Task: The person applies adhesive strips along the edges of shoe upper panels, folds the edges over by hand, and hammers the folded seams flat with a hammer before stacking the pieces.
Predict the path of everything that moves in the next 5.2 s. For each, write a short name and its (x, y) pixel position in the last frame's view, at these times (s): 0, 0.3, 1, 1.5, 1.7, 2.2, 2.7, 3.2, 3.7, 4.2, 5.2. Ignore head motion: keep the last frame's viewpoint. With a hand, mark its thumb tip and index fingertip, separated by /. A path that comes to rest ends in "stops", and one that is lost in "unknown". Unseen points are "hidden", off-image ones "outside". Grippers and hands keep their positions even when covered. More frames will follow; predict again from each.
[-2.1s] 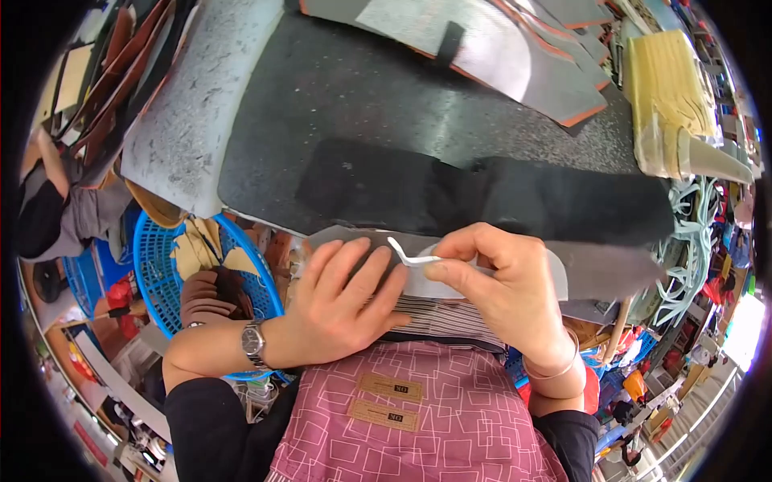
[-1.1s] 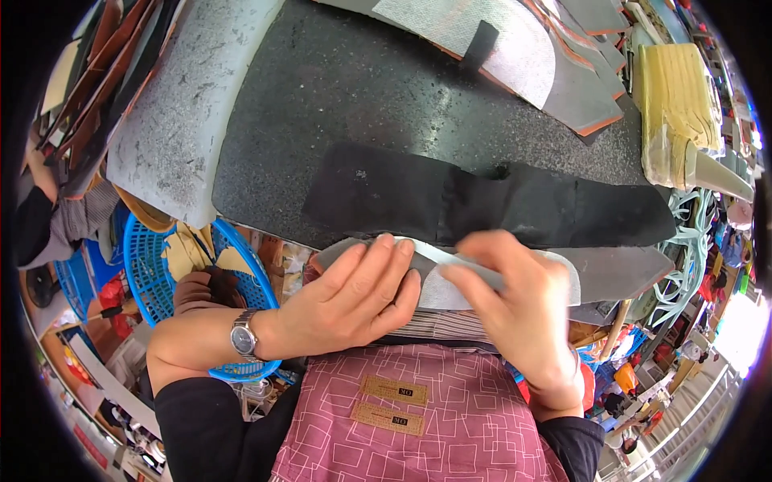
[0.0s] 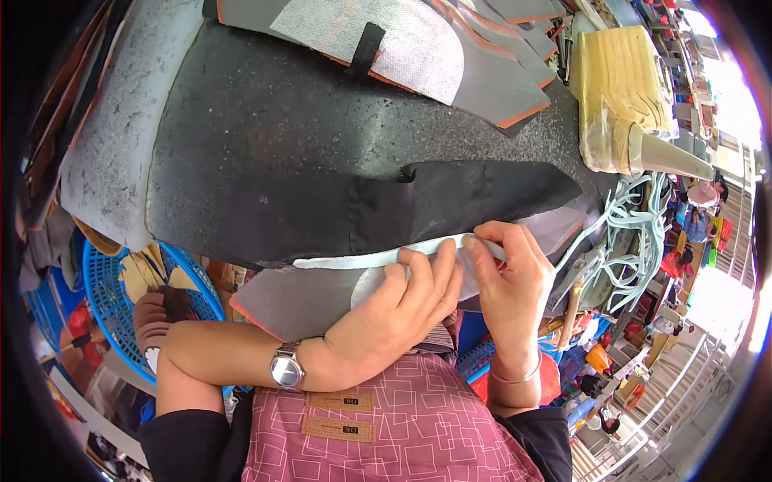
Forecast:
grey shoe upper panel with black lining: (398, 247) (375, 233) (367, 236) (362, 239) (372, 233) (349, 231) (388, 265) (391, 261) (394, 255) (390, 247) (383, 263)
pale blue foam strip: (404, 253) (387, 241) (384, 246) (382, 246) (391, 244) (334, 249) (328, 252) (321, 255) (315, 258) (318, 247) hidden
left hand: (418, 300)/(438, 267) (381, 299)/(403, 269) (441, 293)/(465, 261) (465, 287)/(488, 251) (464, 309)/(485, 264) (435, 321)/(447, 309) (448, 292)/(468, 259) (456, 285)/(482, 251) (467, 290)/(491, 251) (483, 284)/(499, 255) (287, 299)/(319, 272)
right hand: (471, 242)/(481, 235) (494, 263)/(501, 256) (495, 241)/(501, 234) (500, 229)/(508, 223) (500, 263)/(515, 248) (467, 285)/(464, 264) (480, 279)/(476, 261) (514, 275)/(513, 255) (526, 246)/(517, 233) (537, 231)/(550, 218) (433, 314)/(409, 285)

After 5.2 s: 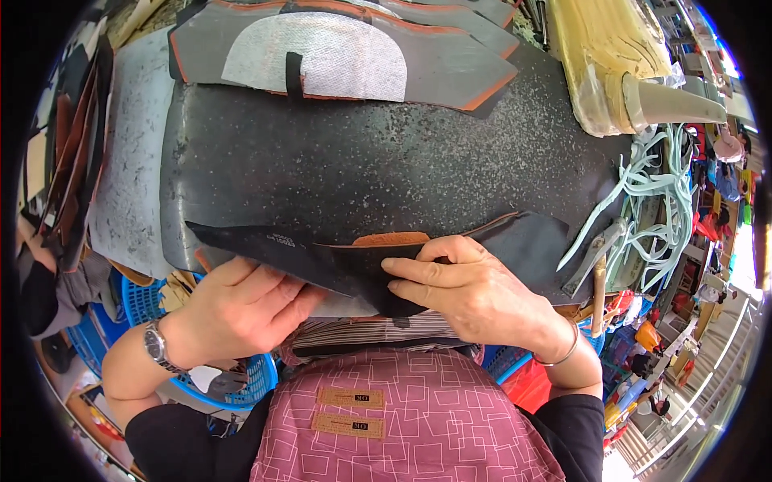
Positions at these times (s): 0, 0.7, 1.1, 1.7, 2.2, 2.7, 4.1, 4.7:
grey shoe upper panel with black lining: (374, 268) (396, 277) (394, 282) (414, 274) (405, 229) (453, 230) (74, 147) (63, 150)
metal hammer with wooden handle: (600, 268) (600, 268) (600, 268) (600, 268) (600, 268) (600, 268) (600, 268) (618, 269)
left hand: (288, 308)/(314, 281) (248, 256)/(212, 205) (260, 259)/(269, 222) (213, 239)/(235, 217) (283, 271)/(289, 226) (308, 275)/(353, 245) unknown
right hand: (433, 313)/(401, 287) (341, 305)/(322, 263) (331, 296)/(307, 269) (287, 290)/(275, 256) (335, 282)/(350, 260) (382, 261)/(377, 252) (612, 221)/(616, 209) (602, 277)/(605, 256)

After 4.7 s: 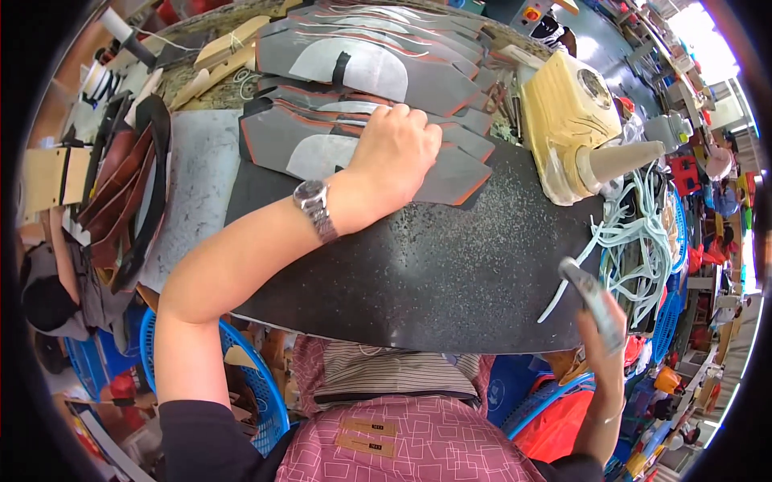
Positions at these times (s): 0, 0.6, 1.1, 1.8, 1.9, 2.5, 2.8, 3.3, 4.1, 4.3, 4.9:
metal hammer with wooden handle: (595, 307) (469, 32) (451, 42) (534, 355) (528, 363) (543, 364) (527, 358) (527, 358) (506, 360) (487, 377) (538, 335)
grey shoe upper panel with black lining: (362, 66) (352, 65) outside (402, 332) (413, 343) (416, 360) (407, 363) (406, 344) (400, 351) (403, 357) (460, 330)
left hand: (425, 158)/(425, 141) (418, 99)/(421, 74) outside (470, 325)/(479, 314) (476, 318)/(476, 312) (455, 334)/(465, 329) (444, 337)/(461, 328) (451, 342)/(462, 328) (418, 353)/(436, 337) (408, 351)/(422, 335) (470, 318)/(474, 306)
right hand: (581, 317)/(581, 299) (458, 41)/(473, 51) (437, 52)/(445, 58) (517, 359)/(527, 344) (516, 363)/(525, 347) (524, 366)/(538, 351) (520, 351)/(530, 347) (519, 350)/(528, 342) (496, 358)/(508, 350) (481, 366)/(497, 363) (519, 335)/(532, 326)

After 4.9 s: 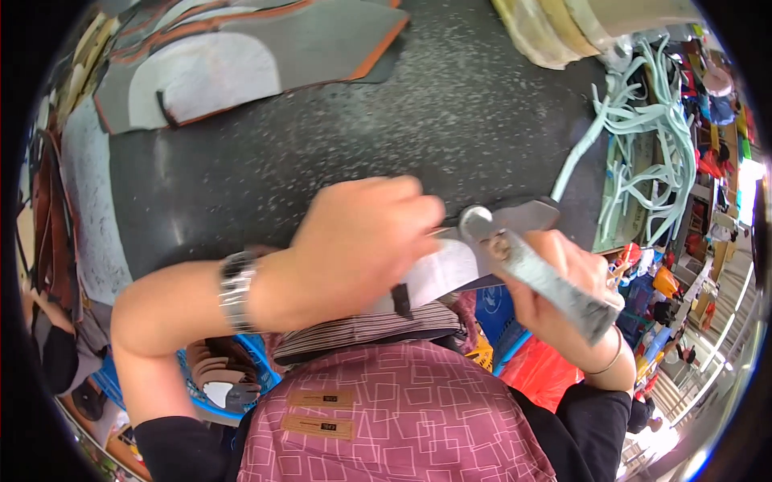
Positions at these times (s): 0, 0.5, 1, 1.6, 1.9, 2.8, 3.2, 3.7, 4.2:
metal hammer with wooden handle: (528, 268) (494, 292) (451, 306) (381, 335) (353, 331) (381, 314) (357, 321) (344, 320) (325, 329)
grey shoe upper panel with black lining: (410, 265) (420, 271) (397, 282) (378, 281) (356, 280) (400, 236) (394, 242) (377, 240) (372, 251)
left hand: (422, 246)/(425, 229) (392, 279)/(410, 252) (347, 291)/(357, 277) (305, 307)/(302, 296) (284, 322)/(279, 308) (295, 289)/(304, 269) (297, 306)/(296, 278) (291, 312)/(285, 286) (288, 294)/(274, 298)
right hand: (499, 266)/(518, 253) (483, 280)/(507, 278) (441, 289)/(452, 279) (404, 307)/(406, 299) (378, 311)/(380, 303) (413, 304)/(393, 275) (395, 318)/(375, 292) (380, 305)/(364, 288) (358, 304)/(342, 295)

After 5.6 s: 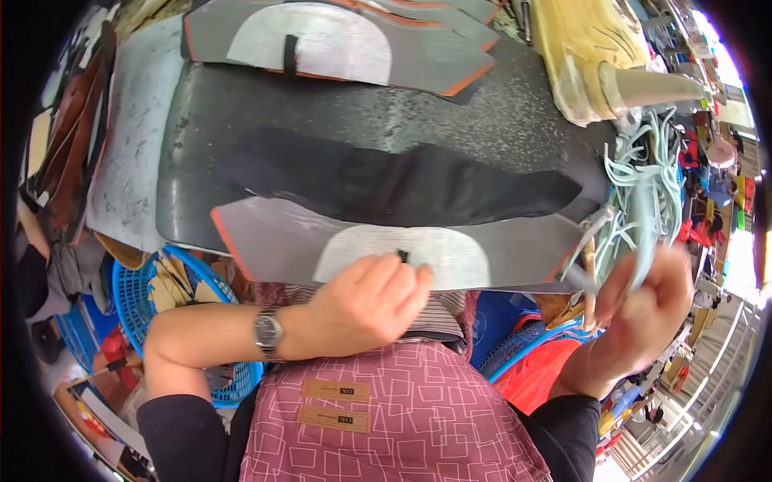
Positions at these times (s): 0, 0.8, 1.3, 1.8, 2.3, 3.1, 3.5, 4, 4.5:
grey shoe upper panel with black lining: (398, 223) (393, 224) (411, 230) (405, 223) (378, 222) (366, 232) (364, 227) (376, 192) (389, 239)
pale blue foam strip: (645, 229) (346, 244) (380, 253) (394, 229) (375, 225) (376, 234) (375, 231) (452, 197) hidden
left hand: (397, 299)/(421, 274) (337, 309)/(326, 267) (347, 303)/(341, 264) (382, 294)/(398, 262) (368, 283)/(374, 263) (439, 266)/(458, 228) (454, 284)/(474, 220) (429, 202)/(424, 171) (444, 256)/(474, 217)
right hand: (613, 285)/(620, 265) (362, 248)/(364, 244) (427, 293)/(443, 264) (459, 225)/(469, 215) (468, 221)/(476, 211) (488, 204)/(495, 194) (493, 190)/(507, 177) (466, 242)/(461, 212) (485, 245)/(484, 220)

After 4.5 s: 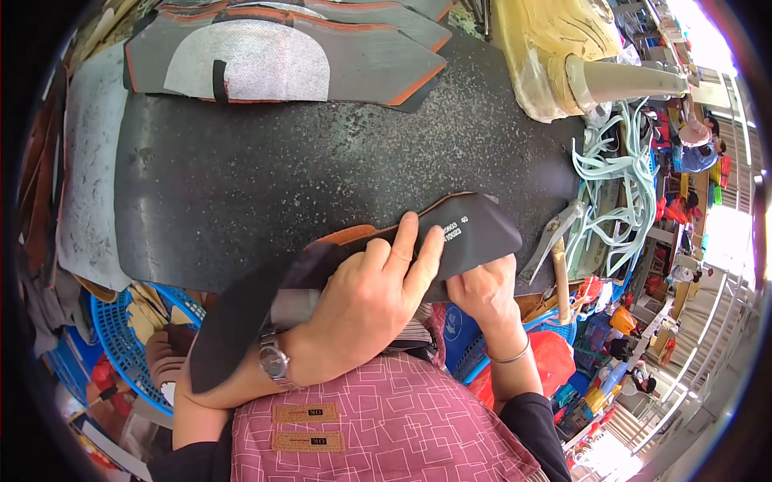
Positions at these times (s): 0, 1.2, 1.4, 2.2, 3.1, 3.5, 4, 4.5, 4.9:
grey shoe upper panel with black lining: (344, 259) (329, 254) (324, 261) (343, 265) (343, 279) (343, 276) (327, 268) (332, 257) (342, 260)
left hand: (401, 273)/(430, 231) (427, 272)/(439, 241) (355, 366)/(368, 352) (249, 322)/(259, 299) (221, 287)/(224, 260) (213, 293)/(217, 276) (272, 324)/(256, 262) (318, 291)/(310, 261) (348, 268)/(343, 252)
right hand: (446, 255)/(443, 231) (451, 238)/(449, 222) (428, 294)/(417, 259) (321, 330)/(306, 284) (293, 314)/(266, 281) (283, 310)/(247, 285) (299, 329)/(264, 303) (364, 259)/(361, 238) (388, 267)/(378, 255)

